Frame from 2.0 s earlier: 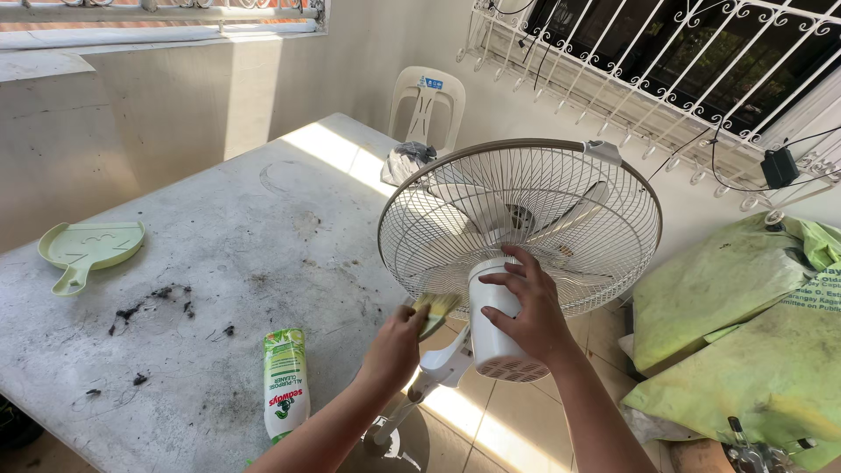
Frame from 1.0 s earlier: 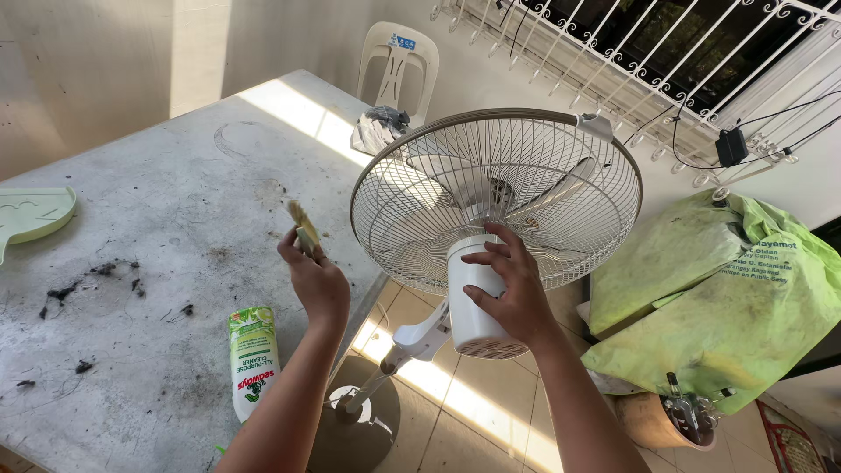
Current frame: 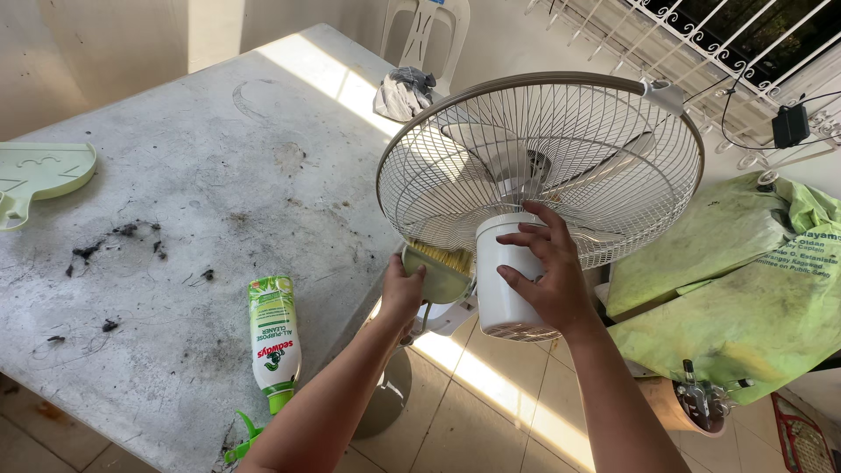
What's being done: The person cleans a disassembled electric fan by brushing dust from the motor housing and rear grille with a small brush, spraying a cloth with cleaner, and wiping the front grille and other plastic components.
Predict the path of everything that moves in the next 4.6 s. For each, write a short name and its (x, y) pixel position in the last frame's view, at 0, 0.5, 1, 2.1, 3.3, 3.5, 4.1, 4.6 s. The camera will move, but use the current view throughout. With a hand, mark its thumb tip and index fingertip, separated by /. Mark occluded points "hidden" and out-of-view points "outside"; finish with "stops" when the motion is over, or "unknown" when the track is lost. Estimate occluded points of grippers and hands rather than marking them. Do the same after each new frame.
small green hand brush: (439, 272) (410, 255) (407, 256) (409, 254) (408, 209) (386, 261) (381, 282) (384, 170)
left hand: (421, 269)/(413, 257) (397, 256)/(391, 251) (390, 258)/(385, 256) (394, 261)/(391, 248) (390, 246)/(393, 226) (371, 288)/(375, 264) (366, 301)/(374, 281) (372, 213)/(376, 184)

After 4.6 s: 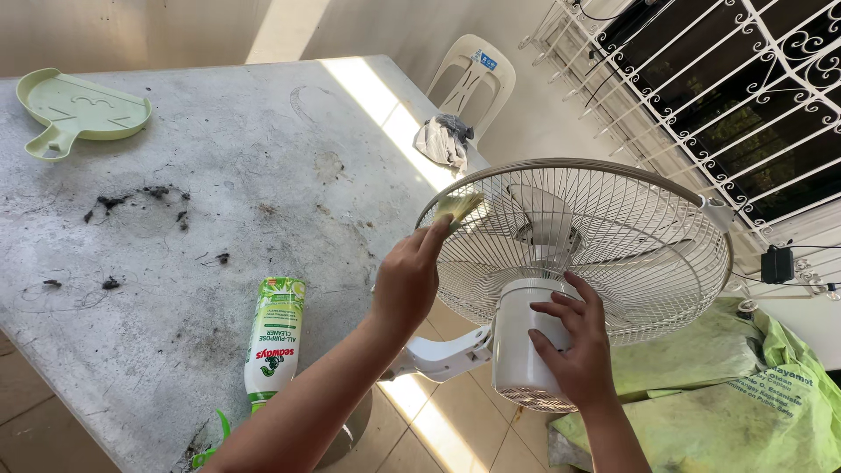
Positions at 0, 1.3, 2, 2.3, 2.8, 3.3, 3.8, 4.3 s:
small green hand brush: (453, 212) (519, 187) (598, 221) (473, 279) (424, 280) (457, 326) (422, 202) (676, 313)
left hand: (429, 248)/(443, 223) (473, 215)/(493, 197) (550, 254)/(565, 225) (441, 301)/(450, 288) (412, 277)/(407, 259) (443, 322)/(445, 315) (405, 215)/(392, 216) (628, 313)/(616, 297)
right hand: (531, 334)/(536, 308) (536, 333)/(540, 306) (535, 334)/(542, 305) (543, 337)/(551, 310) (541, 338)/(549, 311) (547, 339)/(553, 313) (581, 328)/(593, 296) (676, 372)/(741, 344)

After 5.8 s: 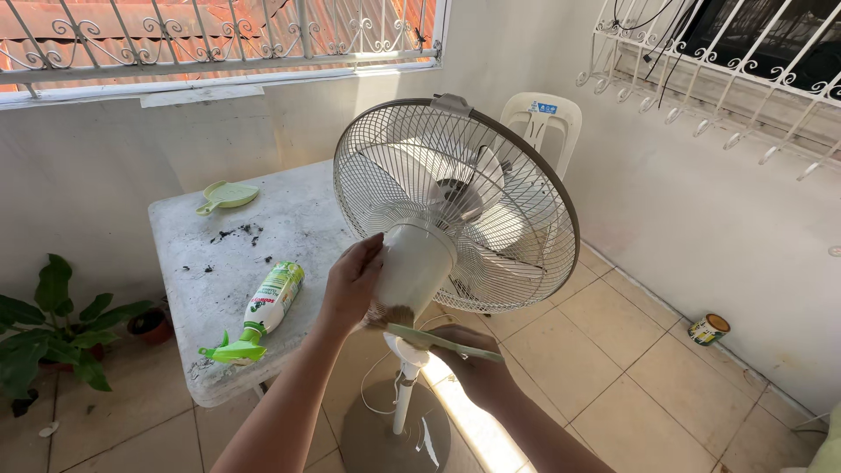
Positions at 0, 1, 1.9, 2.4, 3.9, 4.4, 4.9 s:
small green hand brush: (440, 343) (414, 252) (534, 279) (518, 190) (449, 189) (488, 213) (466, 138)
left hand: (380, 257)/(382, 234) (411, 280)/(331, 229) (429, 278)/(407, 233) (529, 214)/(458, 199) (472, 147)/(442, 157) (485, 152)/(452, 168) (495, 156)/(463, 169)
right hand: (438, 334)/(435, 322) (420, 267)/(432, 258) (540, 295)/(544, 273) (530, 190)/(519, 190) (455, 181)/(441, 180) (488, 209)/(480, 211) (475, 146)/(466, 145)

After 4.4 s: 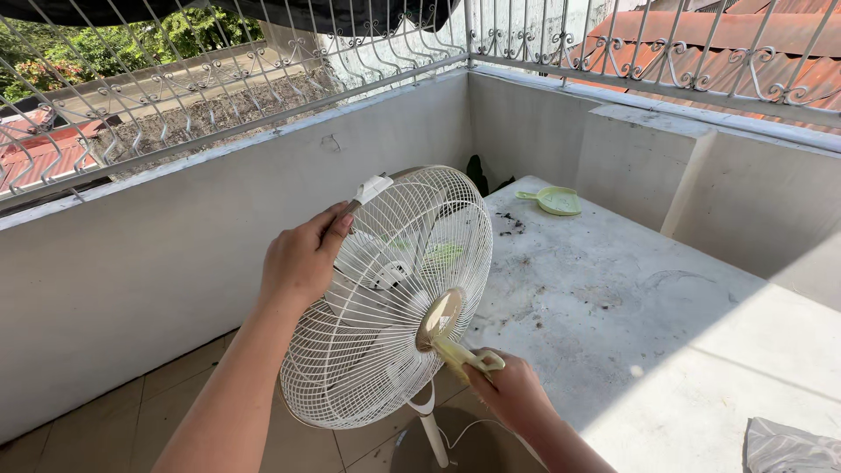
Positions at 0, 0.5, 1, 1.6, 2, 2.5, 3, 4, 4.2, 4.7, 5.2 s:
small green hand brush: (459, 357) (453, 227) (444, 228) (500, 262) (529, 249) (511, 288) (508, 230) (518, 220) (495, 252) (465, 263) (470, 287)
left hand: (350, 217)/(349, 211) (357, 232)/(356, 223) (348, 237)/(349, 227) (346, 236)/(343, 225) (345, 233)/(342, 224) (348, 236)/(343, 231) (350, 236)/(346, 228) (359, 227)/(342, 209) (461, 179)/(411, 166) (482, 193)/(426, 208) (491, 199)/(432, 210)
right hand: (462, 354)/(461, 346) (452, 246)/(453, 239) (449, 247)/(451, 249) (506, 265)/(506, 273) (546, 246)/(546, 250) (533, 282)/(532, 284) (523, 228)/(521, 233) (552, 213)/(550, 208) (523, 259)/(522, 253) (503, 259)/(504, 255) (509, 280)/(509, 274)

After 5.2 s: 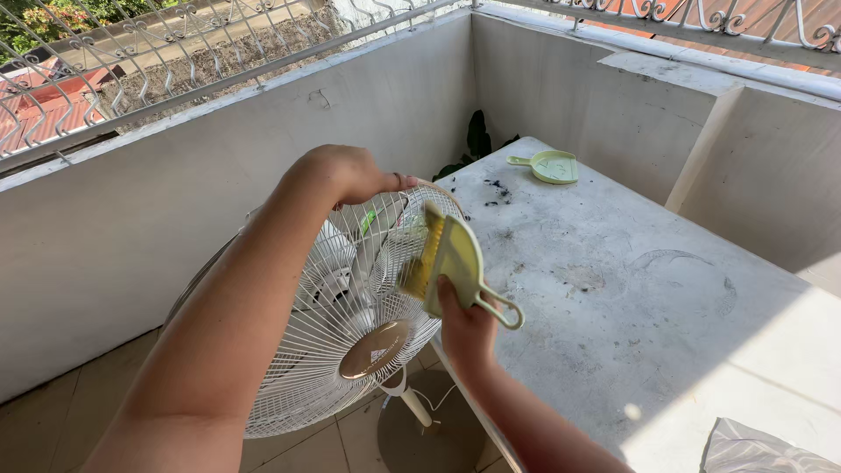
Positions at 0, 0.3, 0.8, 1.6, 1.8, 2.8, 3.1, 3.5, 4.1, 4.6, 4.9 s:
small green hand brush: (449, 264) (465, 224) (529, 165) (534, 262) (540, 341) (570, 370) stops
grey striped cloth: (762, 449) (762, 449) (762, 449) (762, 449) (762, 449) (578, 314) (516, 323) (493, 320) (494, 312) (571, 260) (576, 275)
white and green spray cleaner bottle: (398, 226) (398, 226) (398, 226) (398, 226) (398, 226) (398, 226) (398, 226) (398, 226) (425, 221) (620, 251) (616, 300)
left hand: (418, 184)/(357, 196) (418, 180)/(355, 203) (423, 181)/(364, 198) (429, 193)/(368, 201) (442, 214)/(391, 179) (574, 258)/(573, 260) (502, 303)/(499, 324) (492, 311)/(493, 338) (489, 296)/(498, 330) (551, 247)/(543, 250) (614, 287)/(612, 277)
right hand: (441, 283)/(445, 273) (457, 249)/(463, 244) (510, 182)/(522, 179) (531, 272)/(545, 254) (548, 341)/(573, 335) (623, 306)/(610, 296) (547, 260)/(544, 256) (448, 243)/(439, 228) (445, 241)/(451, 231) (653, 307)/(634, 268) (640, 367)/(629, 306)

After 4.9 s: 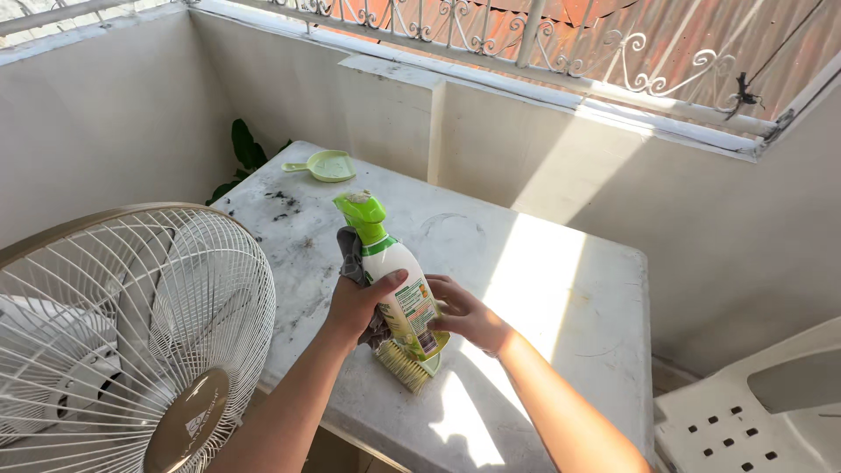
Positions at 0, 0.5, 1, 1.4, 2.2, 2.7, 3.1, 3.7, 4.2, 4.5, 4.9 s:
grey striped cloth: (359, 282) (395, 360) (421, 351) (432, 376) hidden hidden outside outside outside outside outside
white and green spray cleaner bottle: (398, 289) (428, 404) (503, 471) outside outside outside outside outside outside outside outside
left hand: (397, 275)/(397, 263) (412, 405)/(414, 336) (410, 305)/(427, 311) (396, 325)/(424, 321) outside unknown
right hand: (432, 330)/(415, 283) (424, 351)/(433, 302) (480, 416)/(473, 376) (489, 432)/(477, 381) outside outside outside outside outside outside outside

